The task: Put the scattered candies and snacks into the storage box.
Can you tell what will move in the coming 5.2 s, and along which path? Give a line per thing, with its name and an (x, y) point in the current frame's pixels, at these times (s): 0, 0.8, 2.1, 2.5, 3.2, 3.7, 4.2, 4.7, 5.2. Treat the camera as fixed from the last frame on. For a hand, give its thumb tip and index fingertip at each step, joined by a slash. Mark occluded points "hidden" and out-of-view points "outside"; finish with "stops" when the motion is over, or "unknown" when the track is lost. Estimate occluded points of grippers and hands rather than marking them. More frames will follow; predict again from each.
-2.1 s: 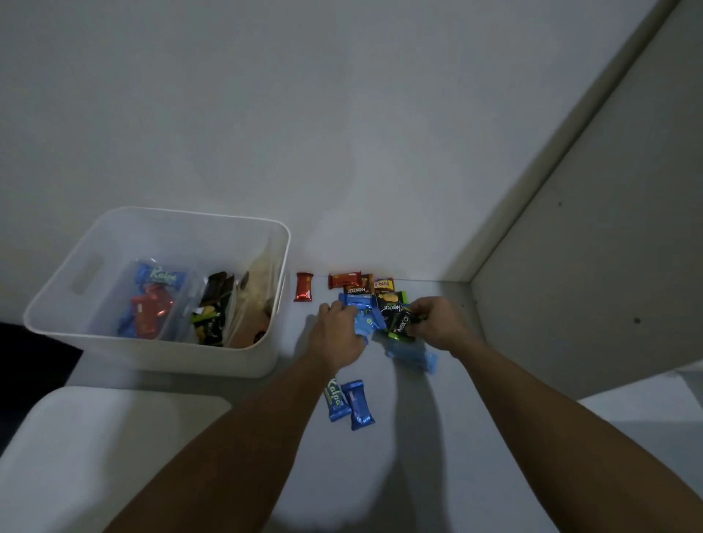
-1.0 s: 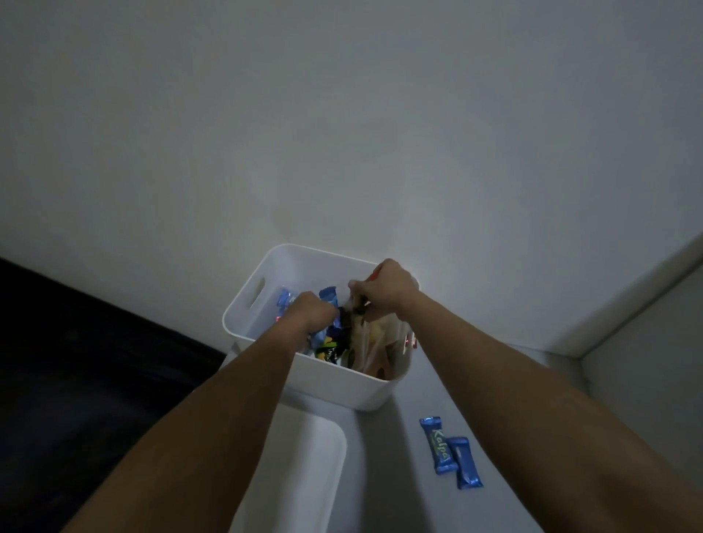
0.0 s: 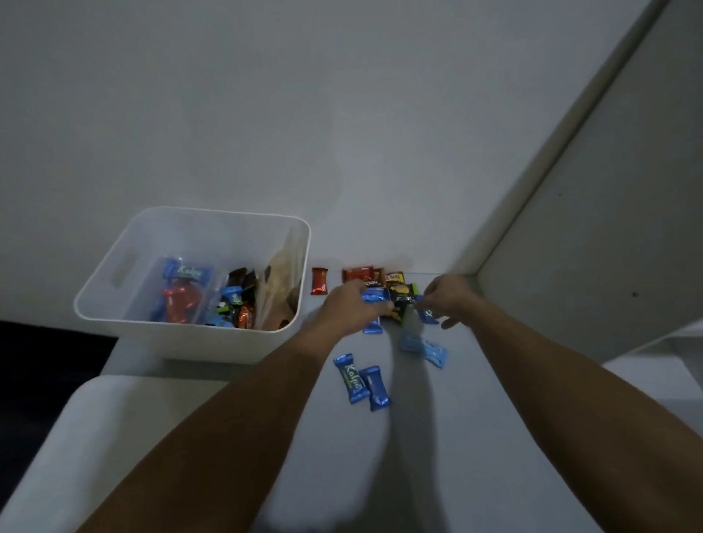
dark blue candy bar: (376, 388) (365, 346) (360, 346) (342, 265) (211, 304) hidden hidden hidden hidden
small red candy packet: (319, 280) (319, 280) (355, 324) (357, 258) (231, 317) hidden hidden hidden hidden
light blue snack packet: (424, 349) (413, 340) (421, 332) (383, 246) (235, 282) stops
bunch of black-green, blue and red snack packets: hidden hidden (389, 321) (389, 321) (389, 321) (389, 321) (389, 321) (383, 309) (373, 295)
left hand: (394, 303)/(368, 293) (393, 353)/(345, 310) (362, 349)/(364, 335) (350, 273)/(352, 267) (194, 237)/(208, 261) (289, 218)/(289, 240) (376, 318)/(366, 295) (377, 320)/(368, 286) (374, 313)/(369, 282)
right hand: (415, 308)/(429, 309) (409, 357)/(417, 295) (410, 334)/(418, 314) (365, 242)/(370, 246) (229, 209)/(250, 228) (337, 213)/(340, 226) (403, 318)/(418, 289) (385, 325)/(397, 278) (386, 310)/(397, 295)

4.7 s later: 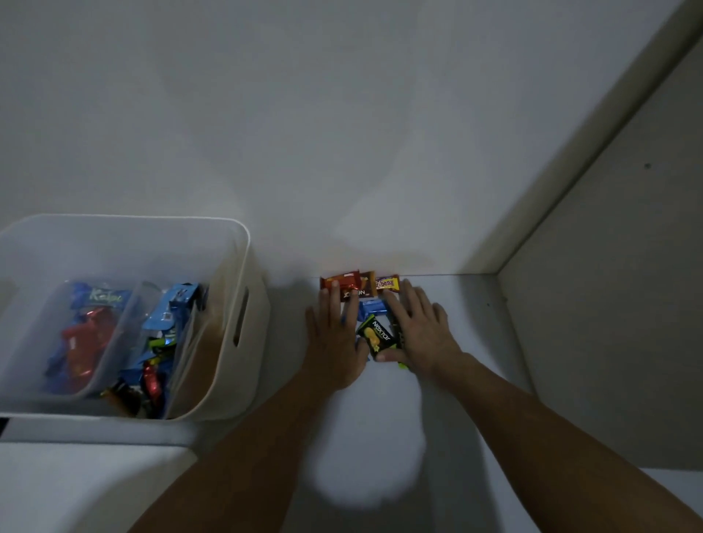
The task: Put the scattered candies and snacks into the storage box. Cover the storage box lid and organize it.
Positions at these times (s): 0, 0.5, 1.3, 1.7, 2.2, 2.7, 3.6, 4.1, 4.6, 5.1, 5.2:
white plastic box lid: (77, 492) (77, 492) (77, 492) (77, 492) (77, 492) (77, 492) (77, 492) (77, 492) (77, 492) outside outside
bunch of black-green, blue and red snack packets: (371, 330) (357, 312) (366, 338) (372, 338) (357, 360) (366, 359) (117, 285) (145, 323) stops
bunch of blue Kalpa and brown snack packets: (379, 304) (388, 306) (403, 321) (413, 328) (410, 334) (409, 330) (153, 244) (168, 324) stops
left hand: (363, 346)/(351, 299) (358, 336)/(353, 294) (357, 348)/(358, 317) (393, 353)/(384, 325) (372, 383)/(362, 356) (369, 369)/(348, 385) (65, 282)/(82, 326) outside outside outside outside
right hand: (372, 354)/(389, 287) (373, 334)/(390, 309) (410, 328)/(410, 309) (410, 342)/(427, 315) (409, 353)/(420, 335) (414, 343)/(423, 330) (124, 263)/(158, 261) (50, 241)/(119, 286) (94, 514)/(112, 529) outside outside

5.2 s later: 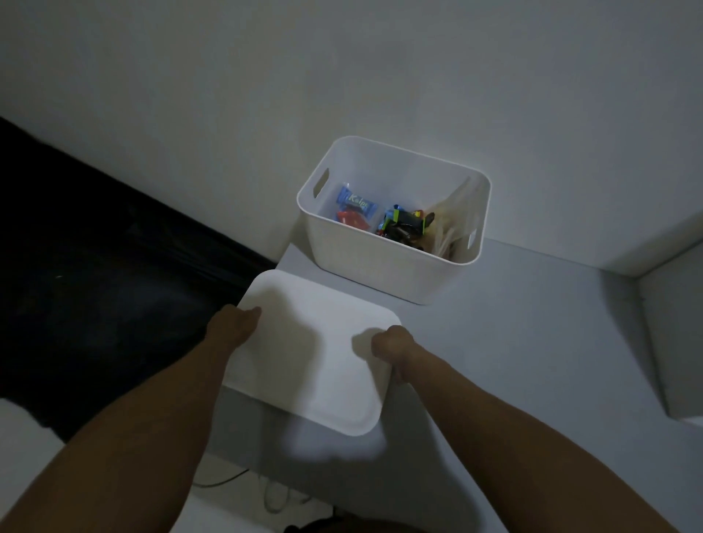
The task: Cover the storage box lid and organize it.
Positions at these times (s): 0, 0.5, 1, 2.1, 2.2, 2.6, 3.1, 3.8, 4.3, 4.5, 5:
white plastic box lid: (311, 351) (300, 296) (367, 193) (393, 199) (394, 200) (390, 197) (393, 199) (397, 201) (393, 204) stops
left hand: (259, 309)/(230, 313) (203, 235)/(186, 267) (264, 165)/(269, 179) (308, 175)/(309, 164) (309, 176)/(309, 165) (369, 172)/(362, 156) (378, 188)/(373, 174) (357, 184)/(348, 165) (376, 166)/(371, 143) (376, 166)/(372, 144) (373, 165)/(363, 166)
right hand: (374, 342)/(375, 344) (384, 291)/(382, 297) (472, 192)/(485, 177) (491, 211)/(483, 214) (491, 214)/(484, 217) (445, 198)/(460, 190) (433, 209)/(455, 195) (431, 208)/(456, 188) (428, 207)/(456, 190) (433, 190)/(462, 175) (433, 187)/(465, 172)

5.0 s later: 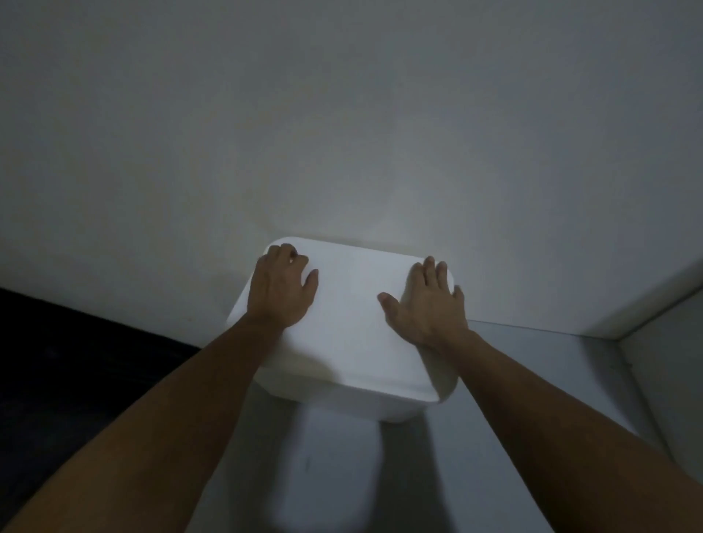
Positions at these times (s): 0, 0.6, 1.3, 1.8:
left hand: (314, 273)/(304, 271) (317, 402)/(320, 294) (324, 387)/(317, 295) (323, 384)/(317, 297)
right hand: (386, 293)/(419, 266) (379, 411)/(383, 311) (383, 396)/(382, 305) (387, 392)/(386, 313)

